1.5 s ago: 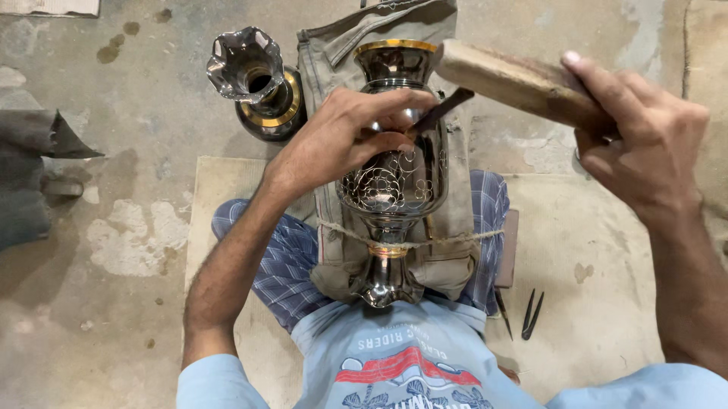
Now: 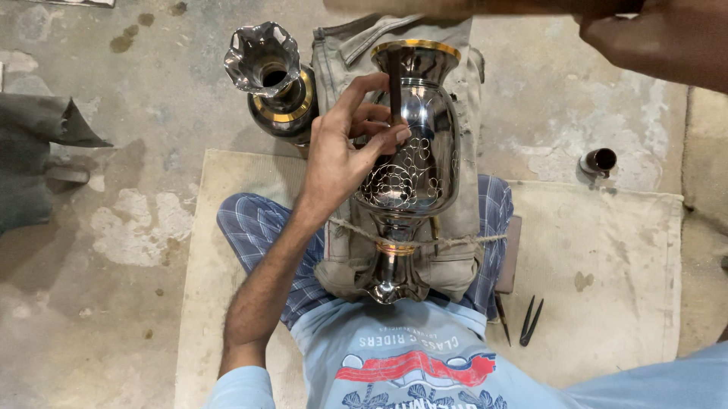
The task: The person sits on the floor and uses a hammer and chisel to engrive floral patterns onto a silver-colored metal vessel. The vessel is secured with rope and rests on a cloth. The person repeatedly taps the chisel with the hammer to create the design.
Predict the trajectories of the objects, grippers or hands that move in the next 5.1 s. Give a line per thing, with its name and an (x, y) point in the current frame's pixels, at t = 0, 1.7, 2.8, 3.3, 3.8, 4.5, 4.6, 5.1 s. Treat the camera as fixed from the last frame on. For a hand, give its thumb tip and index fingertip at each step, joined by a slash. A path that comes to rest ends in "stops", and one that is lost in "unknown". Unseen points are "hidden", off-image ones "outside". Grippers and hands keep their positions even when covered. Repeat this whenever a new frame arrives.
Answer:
wooden mallet stick: (489, 5) hidden (523, 156) (555, 80) (565, 50) (588, 116) (515, 132) (556, 217)
dark metal chisel: (395, 97) (374, 86) (449, 148) (425, 108) (393, 97) (438, 126) (441, 132) (446, 176)
left hand: (403, 129)/(389, 82) (395, 121)/(373, 85) (415, 167)/(453, 133) (406, 142)/(422, 101) (399, 144)/(391, 95) (410, 159)/(436, 113) (410, 162)/(441, 120) (405, 177)/(446, 157)

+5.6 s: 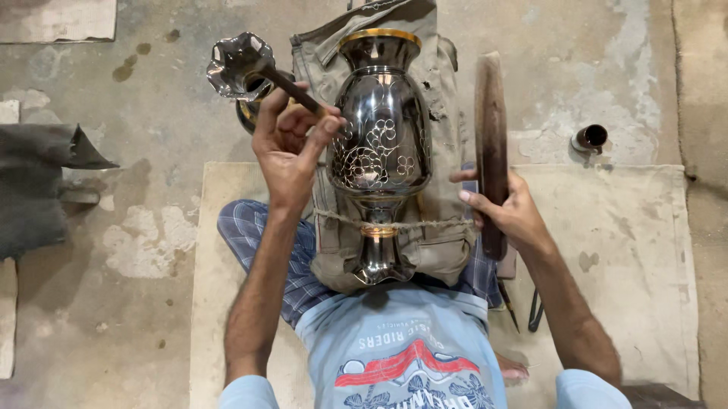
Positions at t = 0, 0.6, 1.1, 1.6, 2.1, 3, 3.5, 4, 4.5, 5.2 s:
wooden mallet stick: (491, 153) (461, 112) (581, 137) (526, 70) (616, 44) (600, 50) (523, 122) (526, 85) (500, 47) (450, 78)
dark metal chisel: (301, 95) (299, 76) (356, 95) (394, 83) (402, 90) (444, 114) (448, 139) (438, 122) (408, 115) (374, 132)
engraved silver vase with gold rim: (380, 155) (383, 139) (390, 144) stops
left hand: (331, 115)/(305, 78) (324, 69)/(286, 40) (373, 122)/(350, 77) (402, 121)/(391, 71) (406, 128)/(395, 78) (422, 142)/(442, 99) (413, 146)/(461, 117) (414, 145)/(432, 105) (405, 140)/(401, 100) (396, 144)/(369, 111)
right hand: (462, 194)/(470, 174) (423, 172)/(438, 144) (462, 186)/(478, 177) (518, 138)/(538, 83) (588, 80)/(580, 5) (602, 105)/(611, 53) (588, 139)/(606, 110) (596, 112)/(601, 64) (605, 87)/(571, 19) (613, 72)/(543, 18)

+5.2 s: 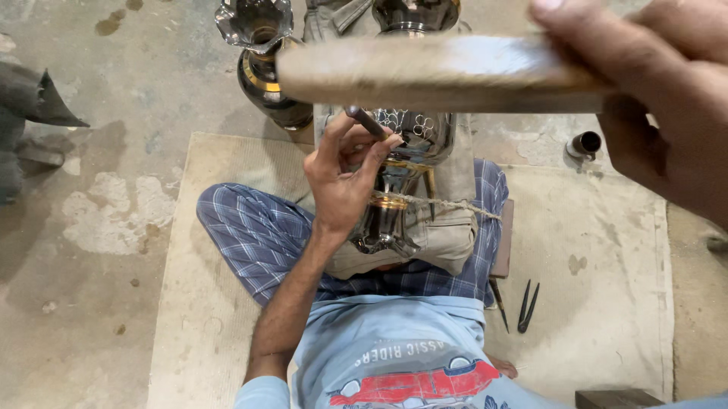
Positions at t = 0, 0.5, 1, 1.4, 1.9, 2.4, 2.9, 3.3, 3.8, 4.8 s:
wooden mallet stick: (455, 74) (508, 79) (477, 66) (498, 55) (492, 88) (521, 123) (534, 123) (502, 105) (478, 87) (389, 126)
dark metal chisel: (371, 125) (385, 100) (386, 112) (402, 113) (404, 116) (437, 128) (417, 115) (394, 115) (382, 128) hidden
left hand: (391, 140)/(368, 103) (399, 130)/(379, 84) (394, 137)/(379, 95) (397, 142)/(394, 99) (397, 140)/(400, 97) (411, 148)/(437, 110) (401, 133)/(419, 101) (397, 139)/(386, 96) (392, 144)/(376, 112) (379, 153)/(363, 142)
right hand: (611, 82)/(553, 19) (605, 93)/(549, 39) (597, 80)/(551, 7) (606, 108)/(565, 25) (587, 124)/(589, 24) (586, 150)/(601, 114) (554, 158)/(570, 115) (581, 145)/(556, 87) (603, 89)/(537, 31) (573, 113)/(507, 70)

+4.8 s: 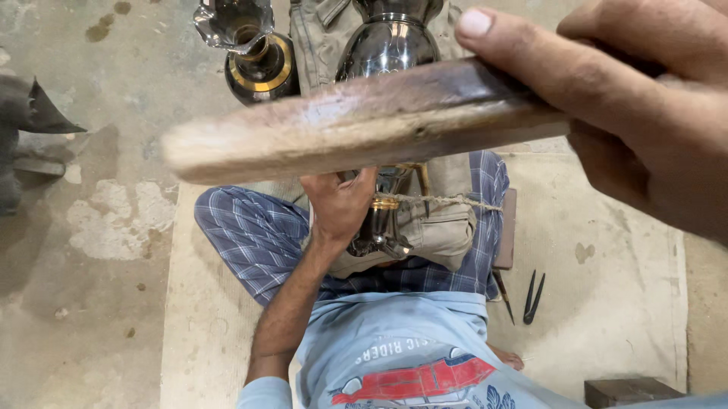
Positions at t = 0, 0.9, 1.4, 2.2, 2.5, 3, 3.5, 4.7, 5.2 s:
wooden mallet stick: (387, 119) (536, 87) (470, 149) (591, 153) (513, 156) (526, 162) (576, 184) (532, 125) (526, 105)
dark metal chisel: hidden (400, 118) (426, 112) (451, 141) (452, 146) (453, 150) (454, 155) (440, 124) (410, 99)
left hand: (379, 147)/(362, 136) (388, 146)/(390, 104) (398, 144)/(425, 95) (414, 149)/(455, 124) (414, 150)/(456, 126) (408, 140)/(458, 126) (400, 141)/(458, 132) (404, 140)/(439, 103) (395, 133)/(406, 84)
right hand: (576, 97)/(504, 55) (574, 124)/(577, 67) (500, 205)/(501, 146) (503, 199)/(521, 174) (503, 200)/(523, 184) (499, 201)/(517, 188) (499, 198)/(520, 194) (583, 161)/(608, 119) (584, 149)/(577, 91)

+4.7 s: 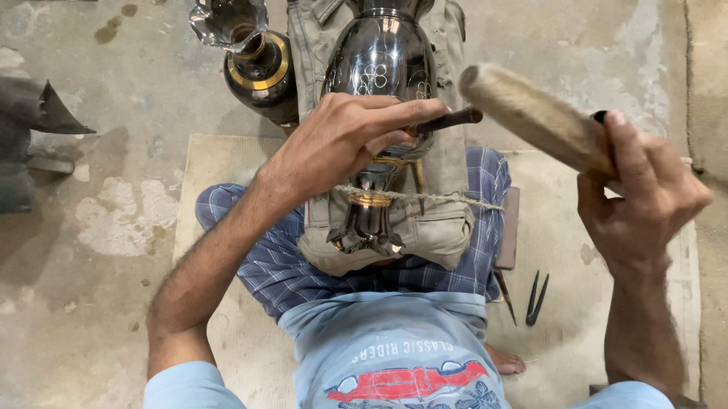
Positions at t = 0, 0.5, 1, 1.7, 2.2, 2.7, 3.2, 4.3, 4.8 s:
wooden mallet stick: (540, 123) (534, 103) (580, 59) (541, 72) (529, 115) (519, 162) (564, 174) (539, 156) (595, 151)
dark metal chisel: (445, 122) (414, 97) (382, 107) (416, 112) (441, 125) (448, 136) (449, 162) (460, 141) (453, 131)
left hand: (408, 138)/(443, 101) (400, 131)/(410, 82) (392, 136)/(375, 92) (397, 142)/(407, 92) (402, 146)/(434, 107) (407, 156)/(444, 119) (403, 152)/(452, 143) (418, 149)/(465, 122) (409, 148)/(451, 112)
right hand: (594, 159)/(620, 116) (594, 148)/(587, 87) (614, 101)/(625, 23) (585, 124)/(583, 62) (566, 153)/(576, 118) (514, 194)/(539, 163) (492, 200)/(520, 180) (496, 209)/(535, 176) (513, 191)/(544, 170)

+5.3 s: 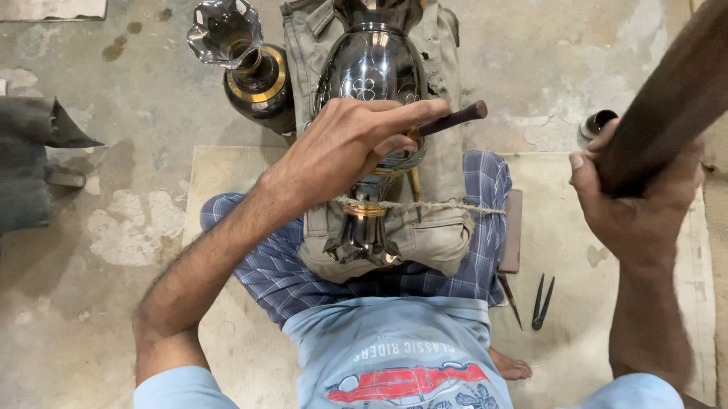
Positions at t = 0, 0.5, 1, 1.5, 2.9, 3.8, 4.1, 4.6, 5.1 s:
wooden mallet stick: (665, 102) (621, 63) (523, 53) (439, 94) (531, 74) (629, 183) (534, 132) (463, 123) (487, 74)
dark metal chisel: (448, 120) (416, 111) (380, 109) (377, 136) (404, 123) (447, 162) (428, 113) (410, 109) (407, 112)
left hand: (410, 145)/(443, 103) (398, 141)/(406, 91) (392, 134)/(375, 92) (389, 141)/(364, 105) (390, 156)/(394, 105) (394, 161)/(445, 146) (403, 145)/(427, 98) (387, 147)/(404, 93) (387, 151)/(398, 100)
right hand: (574, 158)/(632, 115) (576, 119)/(598, 62) (578, 115)/(585, 39) (592, 90)/(535, 22) (559, 122)/(554, 63) (522, 180)/(555, 156) (503, 182)/(524, 156) (504, 171)/(505, 116) (542, 126)/(547, 64)

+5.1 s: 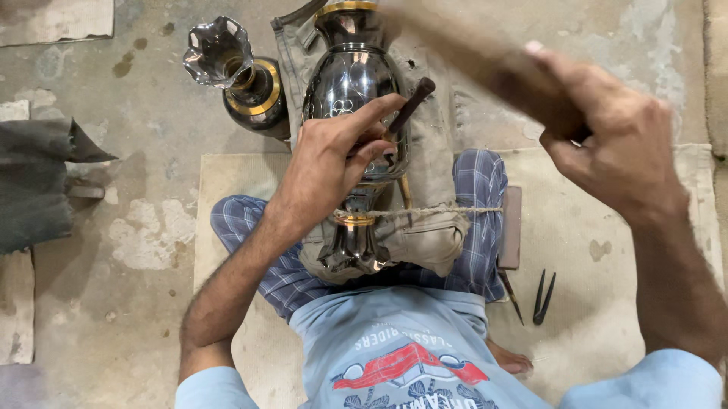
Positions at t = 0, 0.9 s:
wooden mallet stick: (489, 66) (479, 80)
dark metal chisel: (408, 109) (385, 110)
left hand: (390, 148)/(399, 97) (390, 145)/(377, 98)
right hand: (548, 116)/(549, 53) (559, 120)/(521, 58)

